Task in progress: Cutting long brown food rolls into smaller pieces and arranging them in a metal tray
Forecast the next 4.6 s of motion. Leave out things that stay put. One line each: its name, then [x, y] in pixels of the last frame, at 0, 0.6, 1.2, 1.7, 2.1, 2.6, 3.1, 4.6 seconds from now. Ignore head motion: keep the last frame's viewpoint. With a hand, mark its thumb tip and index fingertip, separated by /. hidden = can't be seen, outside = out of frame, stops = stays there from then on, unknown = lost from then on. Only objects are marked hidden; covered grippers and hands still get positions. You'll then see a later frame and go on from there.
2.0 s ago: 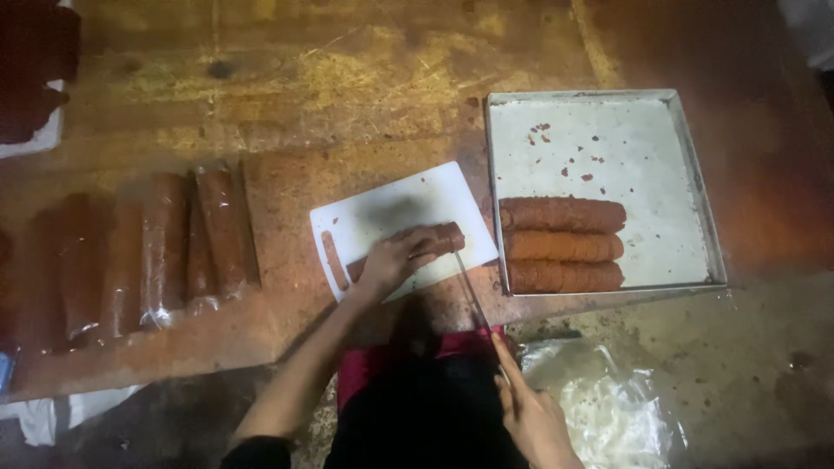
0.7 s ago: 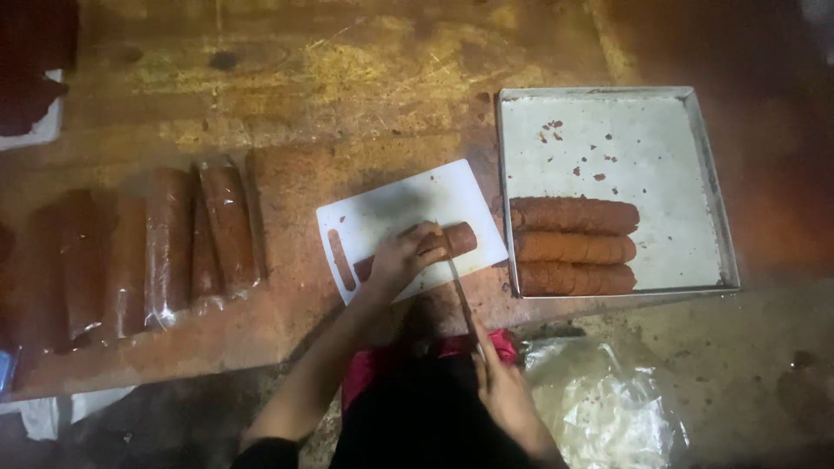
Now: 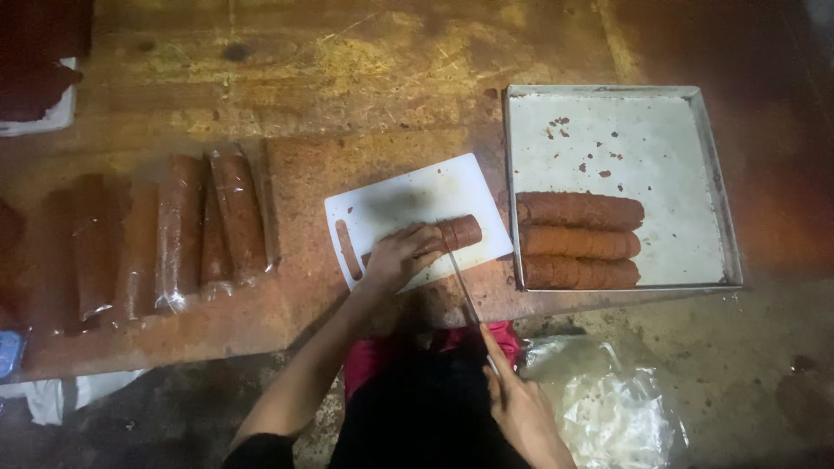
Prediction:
white-handled kitchen knife: [477, 322] [445, 258] [481, 340] [470, 324] [425, 238] [456, 330] [472, 341] [459, 338]
left hand: [440, 254]/[438, 237] [440, 250]/[438, 237] [429, 262]/[428, 237] [430, 256]/[428, 239] [430, 258]/[426, 236] [431, 259]/[421, 239] [416, 268]/[414, 243] [403, 274]/[400, 249]
right hand: [486, 373]/[487, 326] [450, 311]/[451, 269] [495, 399]/[492, 345] [480, 381]/[479, 328] [431, 276]/[429, 235] [464, 380]/[465, 331] [481, 390]/[478, 337] [475, 406]/[471, 351]

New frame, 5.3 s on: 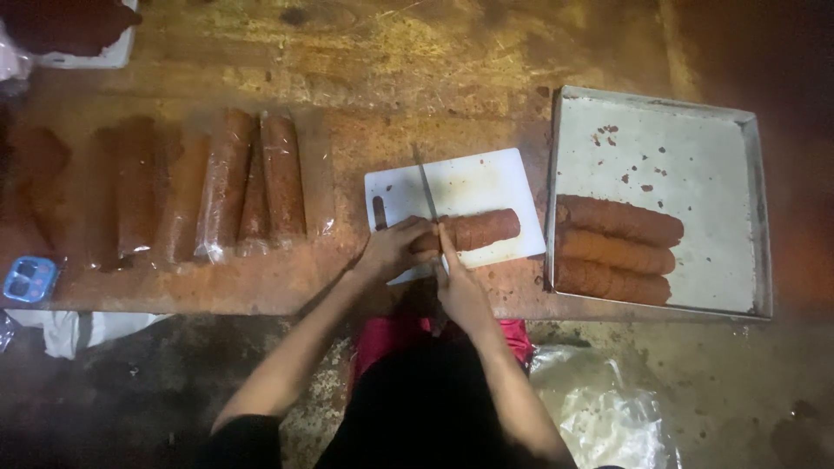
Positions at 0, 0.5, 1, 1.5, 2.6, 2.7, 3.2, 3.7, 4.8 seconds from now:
white-handled kitchen knife: [435, 228] [471, 334] [467, 328] [423, 232] [428, 271] [421, 255] [445, 315] [526, 233] [521, 206]
long brown food roll: [456, 234] [460, 236] [460, 236] [458, 236] [457, 238] [458, 237] [458, 234] [460, 235] [704, 242]
left hand: [438, 257]/[436, 228] [431, 262]/[435, 229] [427, 261]/[430, 236] [433, 263]/[433, 237] [403, 269]/[415, 250] [403, 270]/[417, 248] [416, 257]/[413, 235] [428, 270]/[413, 230] [683, 224]/[722, 203]
right hand: [439, 270]/[442, 230] [479, 391]/[479, 342] [473, 382]/[474, 331] [431, 273]/[428, 233] [439, 329]/[438, 282] [429, 304]/[427, 260] [452, 372]/[449, 342] [522, 292]/[536, 259] [704, 303]/[709, 300]

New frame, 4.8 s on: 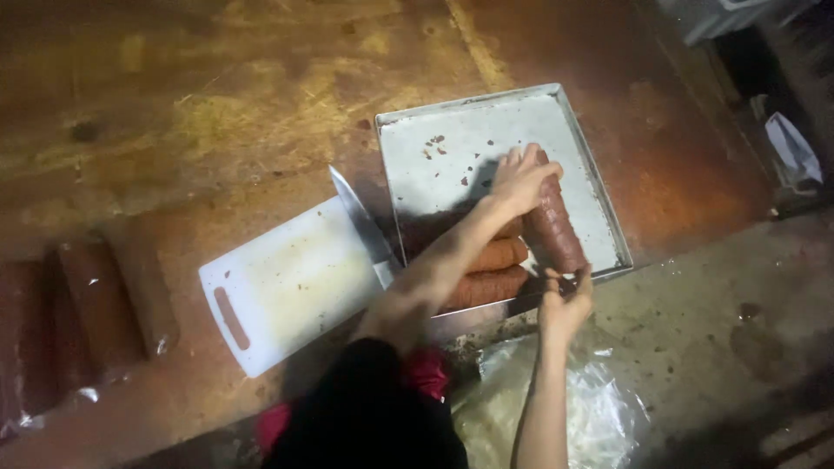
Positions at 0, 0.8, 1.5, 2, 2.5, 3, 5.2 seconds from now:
long brown food roll: [554, 219] [537, 222] [536, 239] [531, 233] stops
long brown food roll: [104, 306] [104, 306] [104, 306] [104, 306] [114, 299] [222, 343] [250, 342]
clear plastic wrapper: [116, 304] [116, 304] [116, 304] [116, 304] [125, 294] [234, 322] hidden
left hand: [534, 207]/[555, 178] [542, 185]/[532, 166] [524, 219]/[516, 200] [237, 251]/[205, 232] [155, 285]/[74, 265] [224, 306]/[215, 288] [451, 452]/[491, 417]
right hand: [571, 278]/[579, 271] [579, 248]/[613, 241] [520, 189]/[516, 166] [552, 222]/[573, 201] [377, 368]/[369, 351] [248, 336]/[264, 334] [459, 393]/[449, 395]

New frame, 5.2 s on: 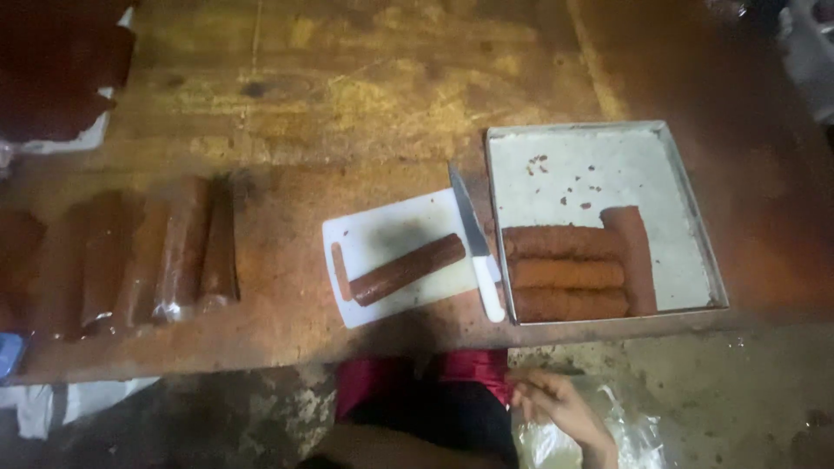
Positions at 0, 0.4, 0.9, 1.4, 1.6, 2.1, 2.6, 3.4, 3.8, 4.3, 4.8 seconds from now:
white-handled kitchen knife: [477, 242] [476, 241] [488, 267] [467, 294] [467, 300] [445, 245] [470, 317] [433, 250] [460, 331] [456, 328] [421, 249]
left hand: [580, 398]/[618, 379] [428, 280]/[413, 236] [449, 261]/[443, 238] [444, 260]/[445, 239] [445, 258]/[442, 246] [447, 258]/[443, 247] [440, 265]/[438, 242] [438, 264]/[434, 249] [435, 261]/[433, 247] [423, 268]/[421, 255] [424, 268]/[421, 255]
right hand: [530, 387]/[518, 387] [471, 303]/[483, 263] [483, 316]/[487, 288] [483, 359]/[484, 321] [483, 370]/[485, 330] [454, 294]/[455, 258] [485, 374]/[481, 329] [437, 286]/[435, 250] [467, 378]/[469, 334] [467, 385]/[469, 336] [428, 293]/[428, 252]

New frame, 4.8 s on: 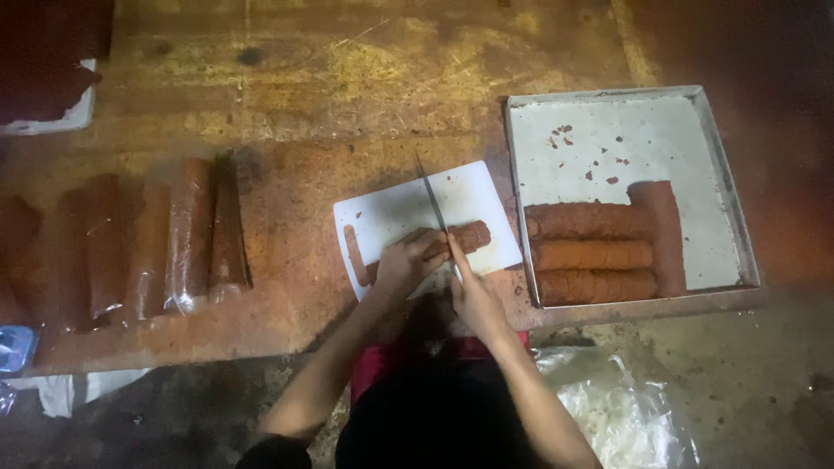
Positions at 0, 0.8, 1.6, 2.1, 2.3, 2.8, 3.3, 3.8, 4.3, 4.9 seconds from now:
white-handled kitchen knife: [444, 234] [472, 320] [433, 242] [481, 345] [475, 340] [458, 326] [423, 258] [468, 349] [450, 336] [421, 305]
left hand: [447, 254]/[444, 240] [434, 262]/[432, 245] [436, 260]/[430, 240] [428, 269]/[426, 245] [424, 269]/[417, 250] [421, 268]/[424, 259] [431, 273]/[424, 247] [405, 285]/[409, 258] [406, 278]/[407, 261] [405, 273]/[403, 253]
right hand: [453, 281]/[453, 239] [489, 387]/[490, 336] [442, 298]/[439, 254] [494, 410]/[496, 361] [489, 401]/[488, 349] [475, 390]/[473, 341] [435, 325]/[429, 271] [482, 419]/[482, 371] [467, 400]/[461, 344] [432, 353]/[429, 307]

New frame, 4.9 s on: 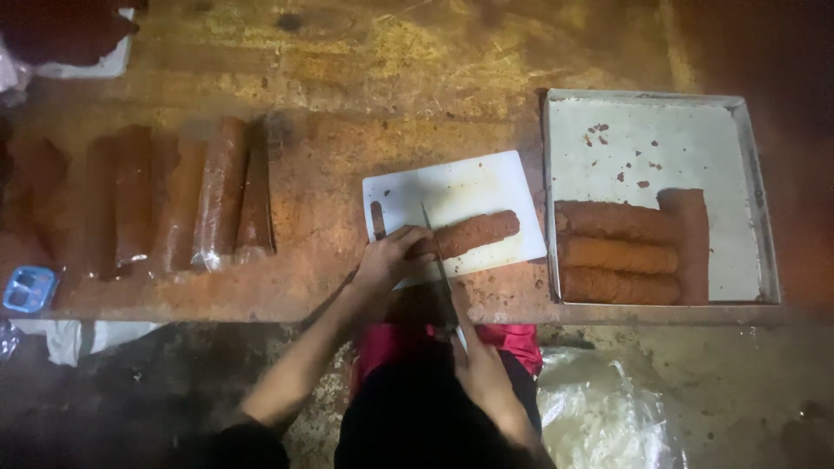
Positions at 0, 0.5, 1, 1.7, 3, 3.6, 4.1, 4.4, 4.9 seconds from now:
white-handled kitchen knife: [447, 289] [476, 340] [432, 272] [462, 344] [448, 339] [535, 222] [560, 185] stops
long brown food roll: [457, 238] [460, 241] [456, 239] [460, 242] [461, 243] [458, 239] [457, 244] [621, 213] [713, 251]
left hand: [430, 257]/[429, 238] [417, 275]/[424, 250] [424, 273]/[428, 250] [399, 277]/[420, 240] [410, 269]/[413, 250] [423, 269]/[411, 240] [442, 275]/[427, 237] [571, 209]/[581, 172] [721, 215]/[727, 222]
right hand: [453, 338]/[454, 293] [490, 406]/[488, 355] [441, 325]/[441, 278] [473, 408]/[474, 359] [440, 369]/[436, 332] [515, 287]/[543, 247] [489, 254]/[495, 221] [629, 248]/[667, 228] [716, 298]/[737, 297]

